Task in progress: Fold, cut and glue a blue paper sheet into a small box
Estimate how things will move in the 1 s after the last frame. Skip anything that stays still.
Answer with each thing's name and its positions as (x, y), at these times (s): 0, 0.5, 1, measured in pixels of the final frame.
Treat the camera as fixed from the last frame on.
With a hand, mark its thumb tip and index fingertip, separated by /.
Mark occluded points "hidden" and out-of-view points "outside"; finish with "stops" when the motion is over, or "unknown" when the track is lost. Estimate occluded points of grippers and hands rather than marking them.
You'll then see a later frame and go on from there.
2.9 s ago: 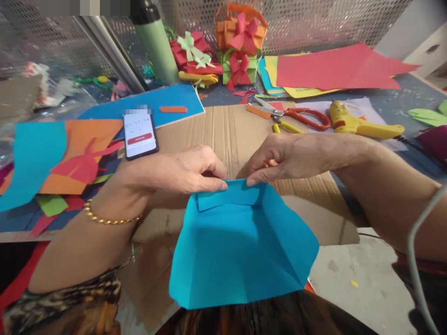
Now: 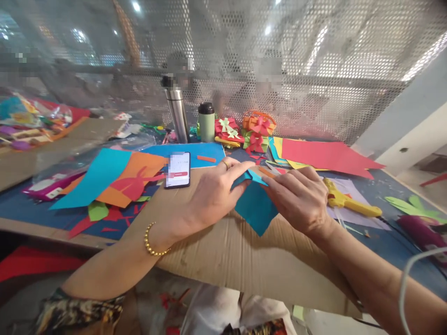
blue folded paper box: (256, 203) (252, 222) (257, 223)
left hand: (243, 177)/(254, 168) (239, 184)/(250, 185) (238, 184)/(239, 191)
right hand: (262, 183)/(261, 185) (254, 188)/(254, 191) (253, 186)/(265, 199)

